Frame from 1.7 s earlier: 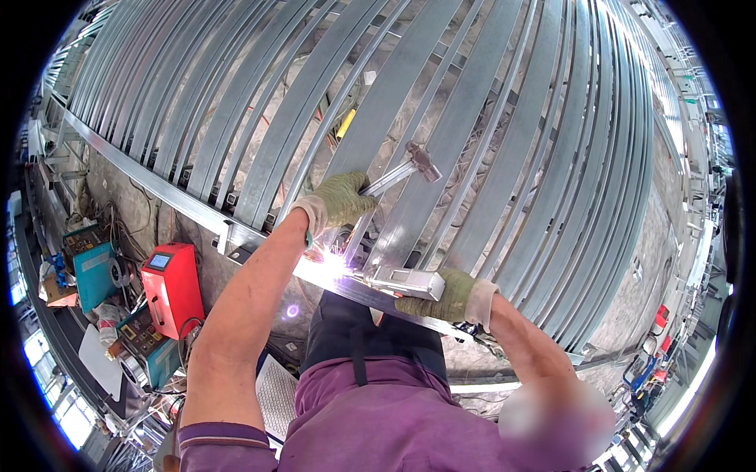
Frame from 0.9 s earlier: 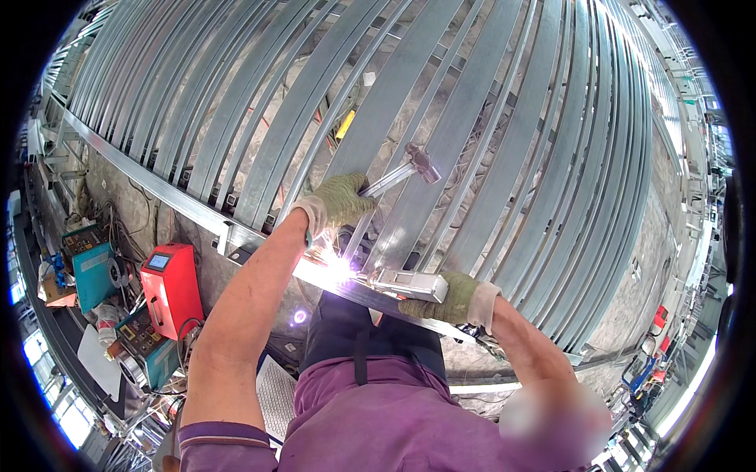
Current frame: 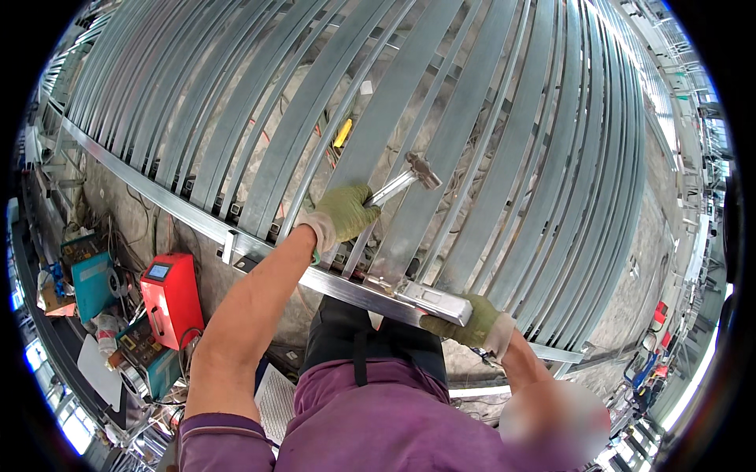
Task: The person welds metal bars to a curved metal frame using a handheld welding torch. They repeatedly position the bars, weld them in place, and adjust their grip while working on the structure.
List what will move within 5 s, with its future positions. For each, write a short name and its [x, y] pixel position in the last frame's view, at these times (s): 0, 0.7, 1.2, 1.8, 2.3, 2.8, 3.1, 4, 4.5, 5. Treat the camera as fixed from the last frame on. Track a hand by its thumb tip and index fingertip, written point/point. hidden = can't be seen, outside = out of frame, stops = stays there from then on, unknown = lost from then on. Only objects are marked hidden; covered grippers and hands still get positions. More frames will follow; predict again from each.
metal-handled hammer: [390, 190] [336, 179] [330, 165] stops
silver handheld welding torch: [433, 303] [422, 305] [373, 261] [369, 263] [368, 264] [371, 266] [375, 266] [380, 269] [384, 270] [387, 270]
left hand: [375, 214]/[368, 205] [328, 206]/[320, 204] [332, 194]/[326, 195] [331, 201]/[326, 195] [332, 200]/[327, 197] [330, 199]/[326, 194] stops
right hand: [424, 326]/[427, 305] [413, 331]/[415, 309] [361, 291]/[363, 267] [360, 290]/[359, 270] [356, 294]/[357, 270] [362, 296]/[365, 272] [368, 297]/[369, 272] [372, 298]/[372, 274] [377, 298]/[378, 274] [379, 300]/[378, 279]

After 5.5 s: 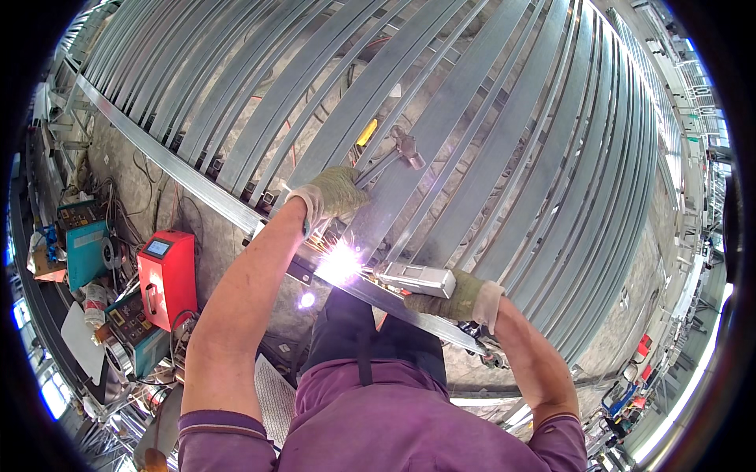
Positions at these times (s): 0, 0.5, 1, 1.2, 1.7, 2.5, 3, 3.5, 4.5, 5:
metal-handled hammer: [376, 170] [376, 169] [376, 169] [375, 169] [375, 169] [375, 168] [375, 169] [375, 166] [353, 150] [354, 151]
silver handheld welding torch: [418, 280] [421, 280] [423, 282] [423, 283] [426, 284] [429, 285] [433, 287] [439, 296] [392, 260] [386, 260]
left hand: [366, 202]/[363, 194] [367, 202]/[364, 194] [370, 202]/[364, 195] [369, 200]/[363, 195] [368, 201]/[361, 197] [367, 200]/[359, 196] [367, 199]/[362, 194] [368, 196]/[361, 195] [358, 183]/[355, 176] [354, 188]/[351, 178]
right hand: [411, 307]/[409, 286] [413, 308]/[412, 284] [415, 309]/[412, 286] [417, 310]/[412, 288] [418, 310]/[414, 286] [420, 313]/[417, 288] [423, 312]/[418, 289] [431, 320]/[429, 302] [381, 292]/[381, 263] [374, 286]/[373, 266]

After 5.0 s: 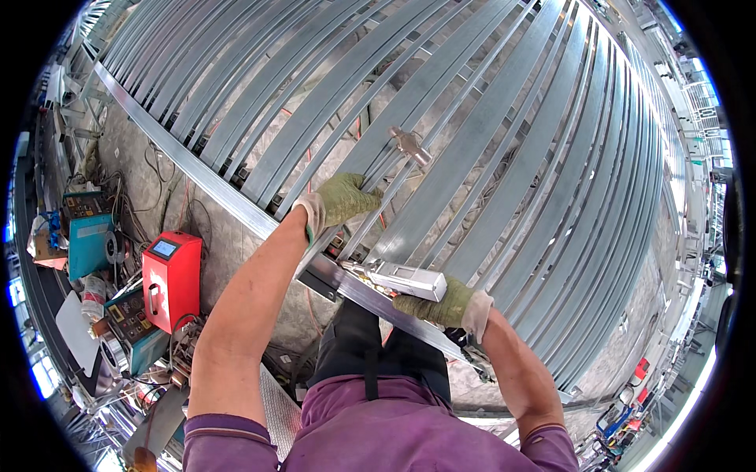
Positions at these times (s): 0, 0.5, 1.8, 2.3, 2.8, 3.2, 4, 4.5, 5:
metal-handled hammer: [382, 171] [380, 172] [379, 171] [374, 168] [252, 263] [249, 239] [339, 172] [308, 144] [335, 153]
silver handheld welding torch: [409, 281] [409, 282] [415, 284] [444, 294] [466, 318] [457, 326] [401, 308] [382, 278] [379, 268]
left hand: [380, 208]/[376, 197] [382, 205]/[377, 196] [380, 205]/[376, 195] [378, 201]/[370, 194] [276, 290]/[273, 281] [272, 274]/[271, 265] [327, 200]/[329, 197] [305, 168]/[303, 173] [321, 179]/[316, 175]
right hand: [397, 306]/[394, 286] [397, 309]/[392, 286] [403, 309]/[401, 290] [427, 320]/[427, 300] [450, 349]/[450, 325] [441, 353]/[443, 329] [385, 322]/[390, 305] [372, 292]/[371, 277] [362, 291]/[368, 273]

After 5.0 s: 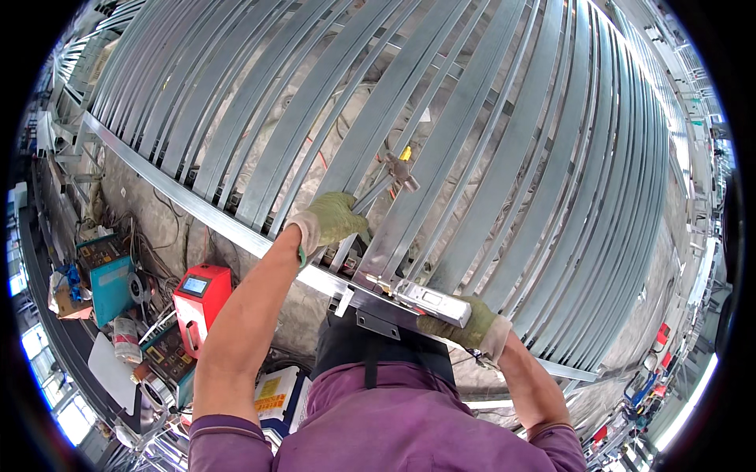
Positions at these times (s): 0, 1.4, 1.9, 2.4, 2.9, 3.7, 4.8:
metal-handled hammer: [372, 195] [304, 256] [316, 258] [317, 261] [244, 187] stops
silver handheld welding torch: [432, 303] [434, 303] [433, 303] [436, 301] [414, 266] [404, 278] [407, 282]
left hand: [364, 225]/[355, 217] [310, 288]/[298, 290] [311, 289]/[302, 288] [313, 291]/[299, 288] [261, 203]/[258, 216] [259, 197]/[249, 210] [260, 195]/[247, 206]
right hand: [422, 328]/[421, 307] [424, 328]/[426, 304] [428, 319]/[423, 302] [426, 323]/[426, 303] [402, 300]/[400, 275] [393, 302]/[390, 283] [399, 307]/[396, 289]

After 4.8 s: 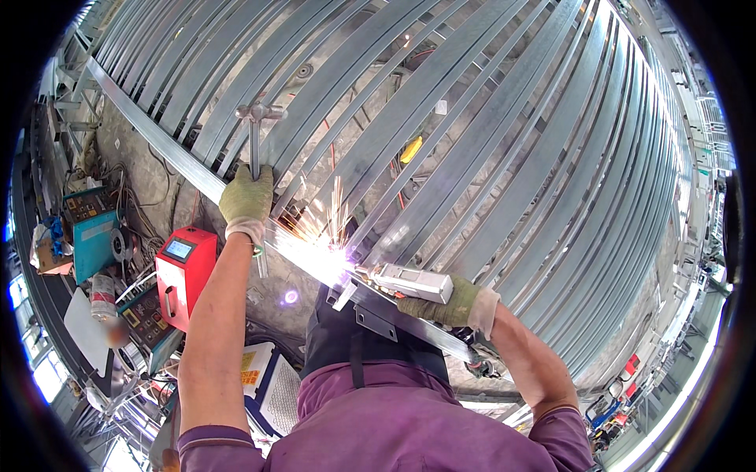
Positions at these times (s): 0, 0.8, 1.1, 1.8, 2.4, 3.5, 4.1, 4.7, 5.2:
metal-handled hammer: [255, 151] [256, 151] [255, 150] [256, 157] [329, 145] [337, 140] [363, 151] stops
silver handheld welding torch: [413, 283] [418, 286] [419, 287] [423, 301] [412, 308] [419, 286] [368, 252] stops
left hand: [266, 166]/[250, 176] [266, 166]/[251, 177] [266, 165]/[251, 177] [268, 173]/[255, 180] [326, 171]/[318, 171] [330, 168]/[320, 169] [351, 175]/[341, 156] stops
right hand: [403, 309]/[399, 288] [405, 315]/[403, 289] [407, 315]/[406, 292] [406, 325]/[411, 301] [411, 316]/[403, 303] [398, 317]/[406, 290] [350, 278]/[351, 257] [351, 281]/[353, 262] [351, 284]/[355, 265]

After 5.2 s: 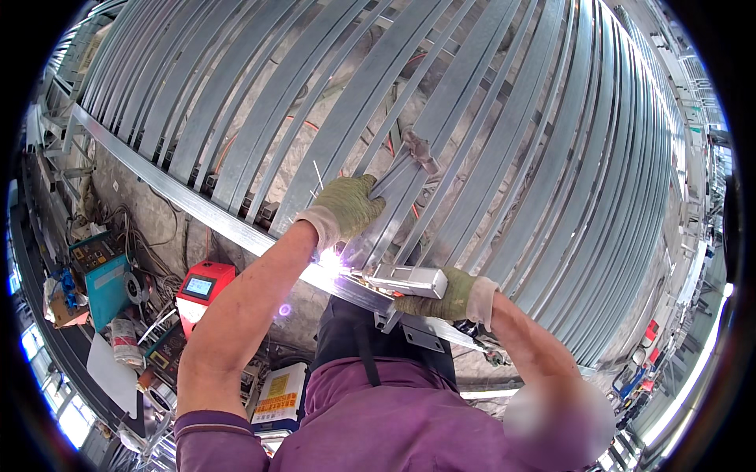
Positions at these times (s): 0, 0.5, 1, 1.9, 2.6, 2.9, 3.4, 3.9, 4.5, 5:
metal-handled hammer: [390, 178] [390, 177] [389, 177] [318, 166] [235, 203] stops
silver handheld welding torch: [409, 281] [410, 281] [412, 282] [419, 283] [423, 285] [423, 286] [426, 287] [427, 288] stops
left hand: [384, 201]/[367, 191] [385, 202]/[366, 187] [384, 201]/[366, 191] [322, 198]/[316, 198] [253, 218]/[253, 219] stops
right hand: [399, 309]/[395, 289] [402, 312]/[397, 289] [404, 310]/[400, 289] [410, 314]/[406, 288] [413, 313]/[409, 288] [416, 314]/[416, 289] [417, 314]/[414, 290] [420, 317]/[419, 290] stops

